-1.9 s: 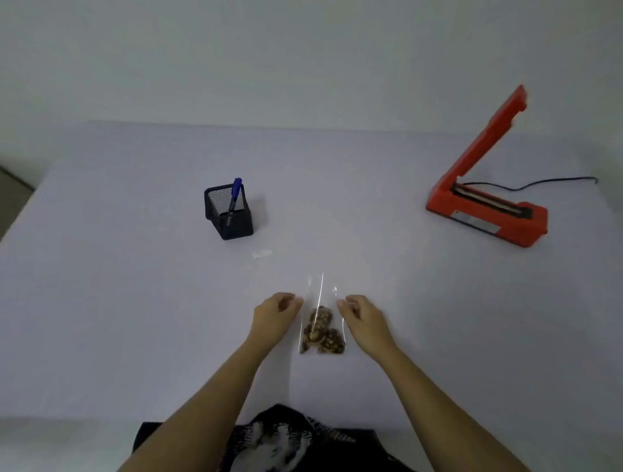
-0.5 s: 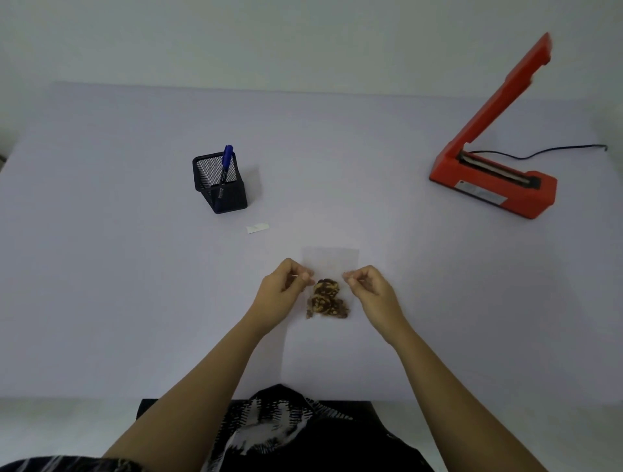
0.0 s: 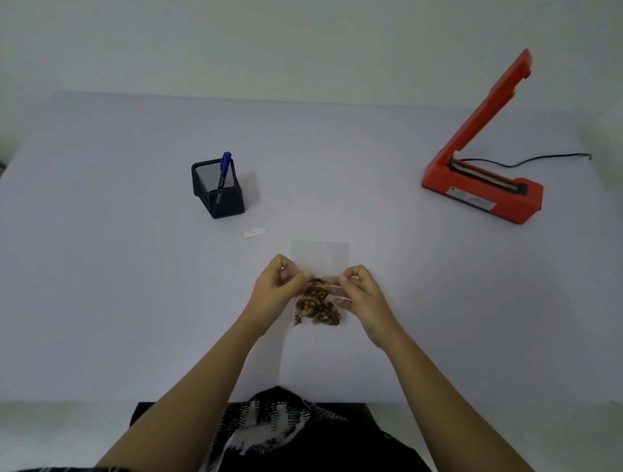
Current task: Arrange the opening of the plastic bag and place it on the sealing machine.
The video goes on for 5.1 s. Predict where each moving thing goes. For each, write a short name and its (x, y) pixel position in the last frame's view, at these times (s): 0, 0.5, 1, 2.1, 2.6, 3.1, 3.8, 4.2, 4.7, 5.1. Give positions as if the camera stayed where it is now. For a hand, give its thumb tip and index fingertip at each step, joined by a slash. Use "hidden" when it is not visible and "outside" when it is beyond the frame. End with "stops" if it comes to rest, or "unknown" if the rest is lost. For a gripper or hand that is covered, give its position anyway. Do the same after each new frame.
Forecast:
clear plastic bag of dried mushrooms: (318, 291) (319, 303) (316, 322) (320, 310) (319, 310) (319, 310) (320, 312) stops
left hand: (308, 275)/(300, 276) (312, 287)/(315, 285) (308, 304)/(307, 305) (308, 294)/(301, 299) (304, 294)/(302, 295) (298, 295)/(304, 295) (307, 293)/(304, 277) (306, 298)/(309, 283) (307, 291)/(303, 293) (305, 290)/(311, 291)
right hand: (341, 276)/(343, 282) (324, 291)/(331, 278) (319, 307)/(320, 306) (333, 298)/(339, 291) (334, 298)/(332, 293) (334, 296)/(327, 294) (335, 297)/(333, 281) (337, 298)/(332, 271) (323, 291)/(327, 288) (331, 290)/(325, 293)

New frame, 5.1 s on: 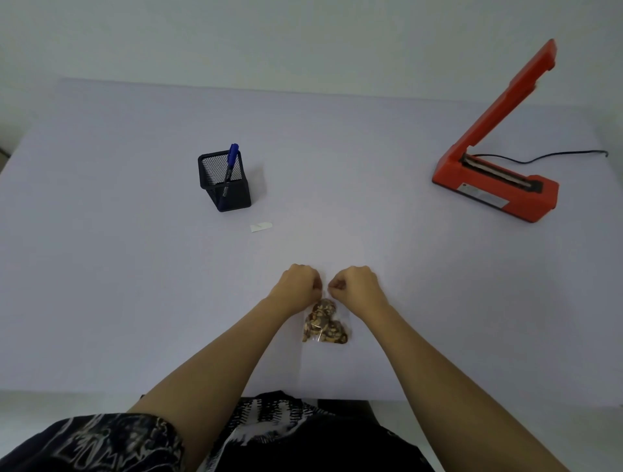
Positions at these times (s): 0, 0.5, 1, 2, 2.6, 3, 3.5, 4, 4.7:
left hand: (310, 286)/(316, 287) (308, 283)/(315, 286) (309, 286)/(316, 287) (313, 286)/(318, 269) (313, 287)/(320, 271) (316, 288)/(316, 269) (316, 282)/(313, 264) (379, 224)/(376, 207) (476, 178)/(463, 156)
right hand: (336, 287)/(330, 289) (343, 288)/(341, 288) (344, 287)/(343, 287) (335, 286)/(334, 269) (336, 286)/(331, 273) (346, 280)/(345, 276) (354, 274)/(353, 272) (420, 234)/(421, 227) (531, 220)/(547, 206)

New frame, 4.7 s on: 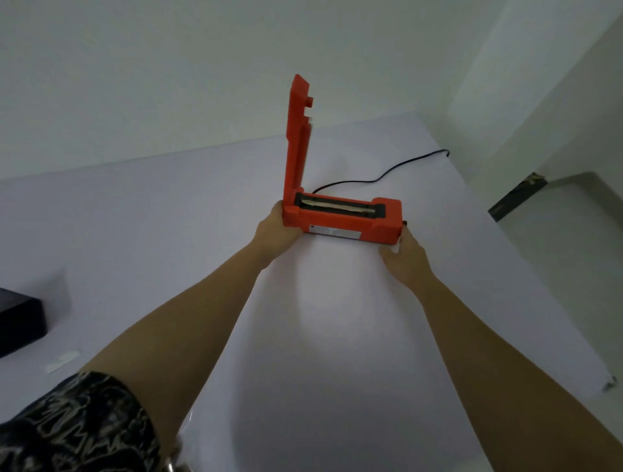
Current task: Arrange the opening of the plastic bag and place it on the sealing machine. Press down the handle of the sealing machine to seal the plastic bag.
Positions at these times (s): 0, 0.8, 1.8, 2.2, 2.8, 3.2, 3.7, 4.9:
clear plastic bag of dried mushrooms: (177, 457) hidden (177, 453) (169, 452) (208, 430) (287, 391) (335, 348) (333, 332)
red heat sealing machine: (341, 216) (342, 303) (339, 299) (339, 299) (339, 299) (339, 299) (339, 299) (353, 312)
left hand: (306, 224)/(292, 200) (270, 327)/(263, 278) (146, 429)/(122, 423) (135, 438)/(131, 445) (186, 410)/(193, 409) (275, 364)/(282, 372) (322, 322)/(328, 344) (320, 305)/(328, 319)
right hand: (382, 247)/(396, 227) (397, 343)/(418, 314) (168, 422)/(192, 403) (167, 424)/(175, 424) (217, 409)/(214, 403) (310, 370)/(307, 364) (363, 328)/(360, 330) (307, 235)/(287, 192)

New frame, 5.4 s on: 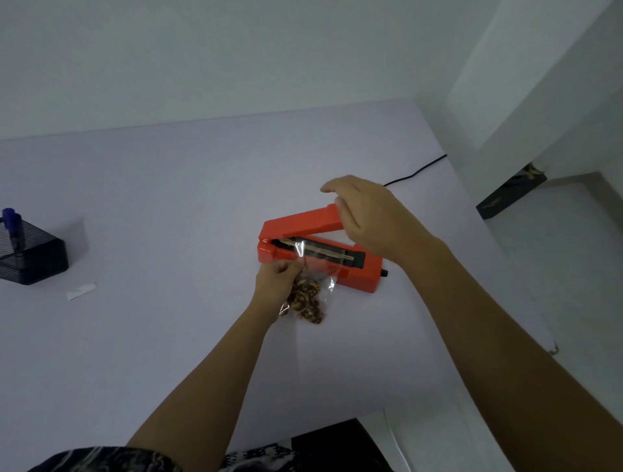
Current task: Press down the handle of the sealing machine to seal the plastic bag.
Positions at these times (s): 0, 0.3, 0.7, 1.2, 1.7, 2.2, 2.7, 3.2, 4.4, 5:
right hand: (341, 199)/(327, 190) (359, 216)/(359, 203) (362, 241)/(364, 229) (365, 241)/(362, 231) (366, 243)/(363, 230) (366, 242)/(363, 230) (367, 241)/(363, 229) (366, 210)/(372, 184) (248, 148)/(257, 123) (352, 287)/(369, 245)

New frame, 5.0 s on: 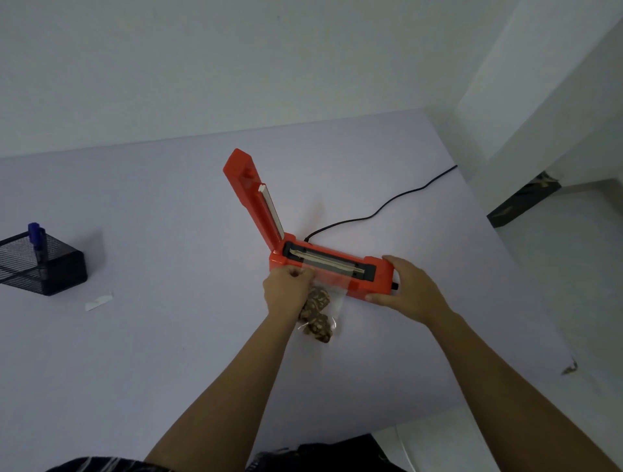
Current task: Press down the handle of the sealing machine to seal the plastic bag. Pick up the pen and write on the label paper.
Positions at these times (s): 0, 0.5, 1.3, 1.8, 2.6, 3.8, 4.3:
clear plastic bag of dried mushrooms: (320, 301) (327, 297) (329, 300) (208, 364) (164, 380) (143, 388) (143, 388)
red heat sealing machine: (331, 270) (331, 268) (330, 267) (350, 260) stops
blue marker pen: (39, 248) (39, 248) (39, 248) (39, 248) (39, 248) (35, 251) outside
left hand: (309, 269)/(311, 279) (310, 262)/(316, 272) (312, 258)/(313, 264) (197, 324)/(204, 330) (166, 342)/(157, 355) outside/(2, 276) outside/(1, 278)
right hand: (364, 300)/(381, 258) (365, 299)/(378, 265) (366, 300)/(388, 254) (251, 324)/(250, 321) (205, 343)/(213, 338) (14, 228)/(36, 216) outside

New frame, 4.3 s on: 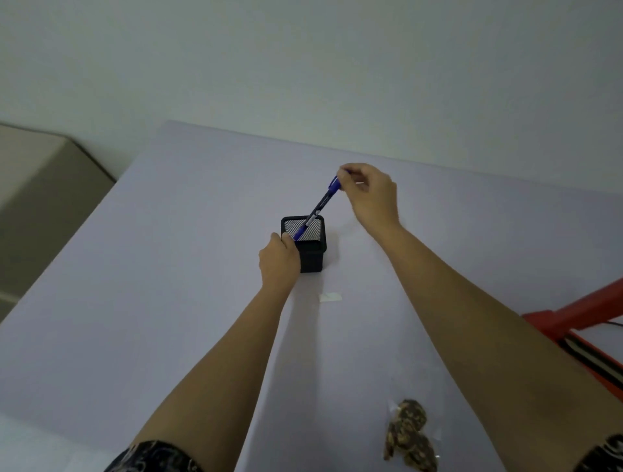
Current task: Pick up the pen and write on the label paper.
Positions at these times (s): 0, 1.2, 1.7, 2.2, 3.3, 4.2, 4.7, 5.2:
blue marker pen: (319, 206) (422, 235) (384, 298) (363, 293) (361, 300) (352, 295) stops
small blue pen cap: (297, 236) (349, 294) (259, 305) stops
left hand: (282, 234)/(284, 249) (339, 299)/(348, 303) (263, 306)/(260, 303) (321, 303)/(317, 285) (319, 293)/(313, 298) (314, 308)/(314, 300) stops
right hand: (341, 173)/(339, 171) (419, 211)/(403, 244) (350, 275)/(357, 298) (338, 269)/(338, 294) (337, 275)/(338, 297) (331, 277)/(333, 295) stops

